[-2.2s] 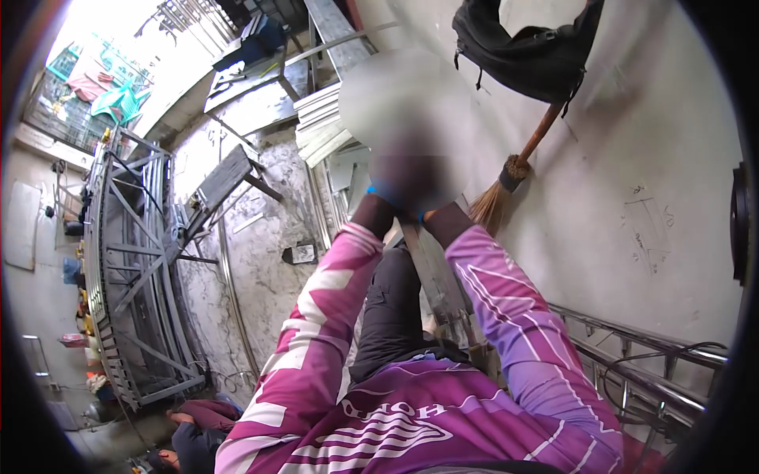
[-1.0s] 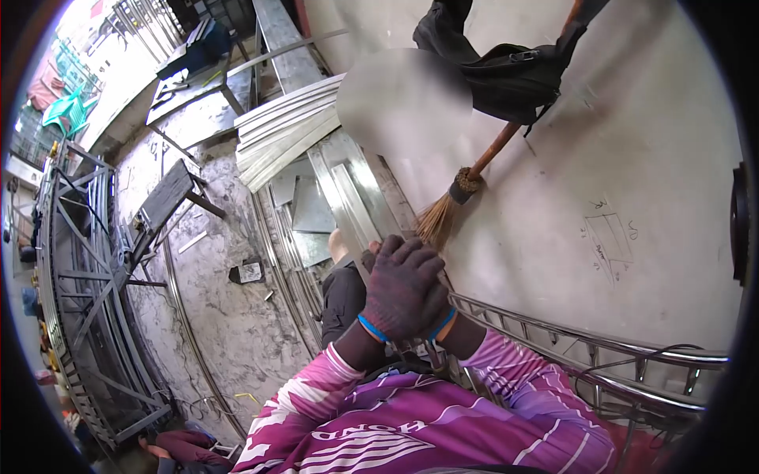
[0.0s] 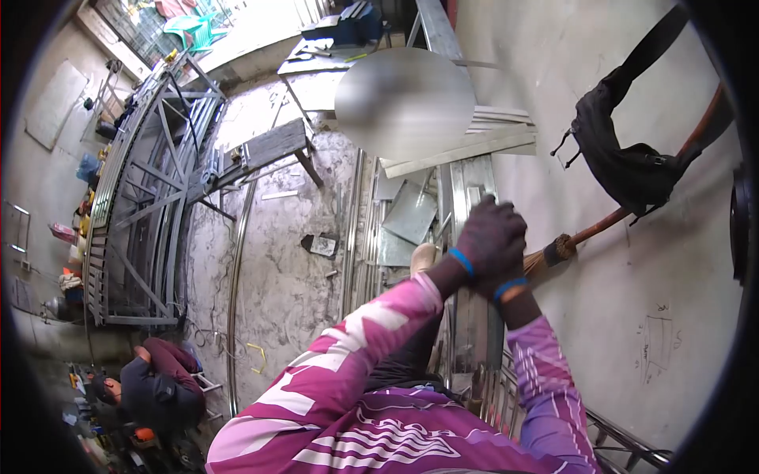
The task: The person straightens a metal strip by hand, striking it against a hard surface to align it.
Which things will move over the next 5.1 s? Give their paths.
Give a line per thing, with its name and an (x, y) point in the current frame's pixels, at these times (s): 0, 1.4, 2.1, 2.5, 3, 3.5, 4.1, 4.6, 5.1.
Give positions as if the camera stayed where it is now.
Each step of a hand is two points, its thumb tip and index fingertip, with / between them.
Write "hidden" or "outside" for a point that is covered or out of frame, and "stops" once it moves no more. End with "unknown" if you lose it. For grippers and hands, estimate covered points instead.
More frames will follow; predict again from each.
long flat metal strip: (477, 310) (488, 243) (476, 233) (475, 305) (475, 242) (469, 305) (472, 320) (468, 255) (472, 307)
left hand: (518, 246)/(518, 234) (530, 306)/(525, 298) (522, 314)/(524, 299) (515, 230)/(515, 215) (518, 320)/(520, 304) (508, 212)/(506, 206) (514, 238)/(513, 228) (524, 316)/(527, 298) (515, 206)/(511, 200)

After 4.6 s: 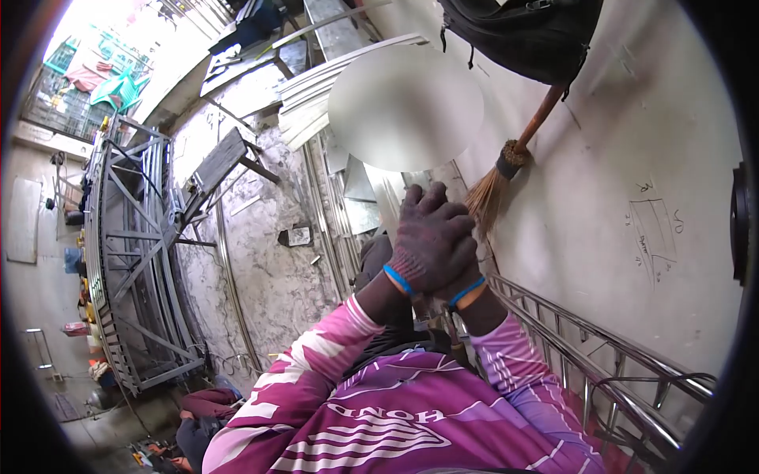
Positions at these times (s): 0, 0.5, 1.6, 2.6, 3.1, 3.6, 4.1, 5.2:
long flat metal strip: (395, 196) (417, 248) (430, 281) (403, 219) (425, 274) (419, 284) (414, 255) (412, 229)
dark gray sandpaper piece: hidden hidden hidden hidden hidden hidden (422, 225) (388, 161)
left hand: (468, 241)/(466, 220) (421, 128)/(420, 123) (455, 205)/(451, 173) (473, 233)/(465, 191) (440, 174)/(436, 143) (404, 220)/(373, 185) (413, 220)/(367, 185) (380, 141)/(353, 123)

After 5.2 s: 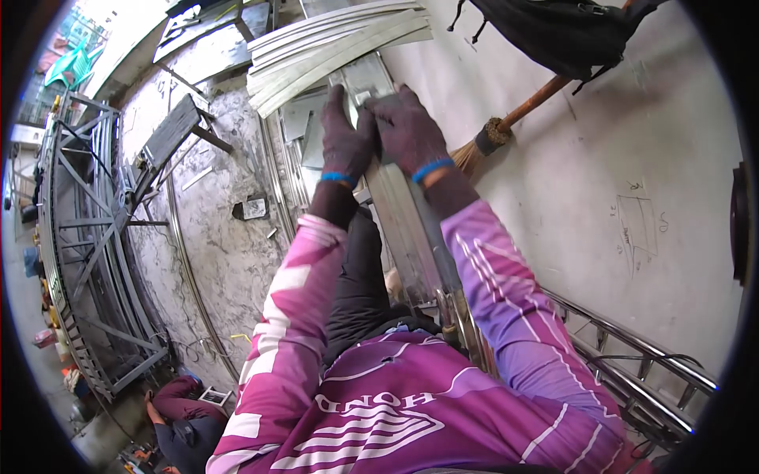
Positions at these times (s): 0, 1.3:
left hand: (367, 109)/(336, 88) (364, 95)/(324, 70)
right hand: (375, 118)/(367, 104) (373, 105)/(367, 88)

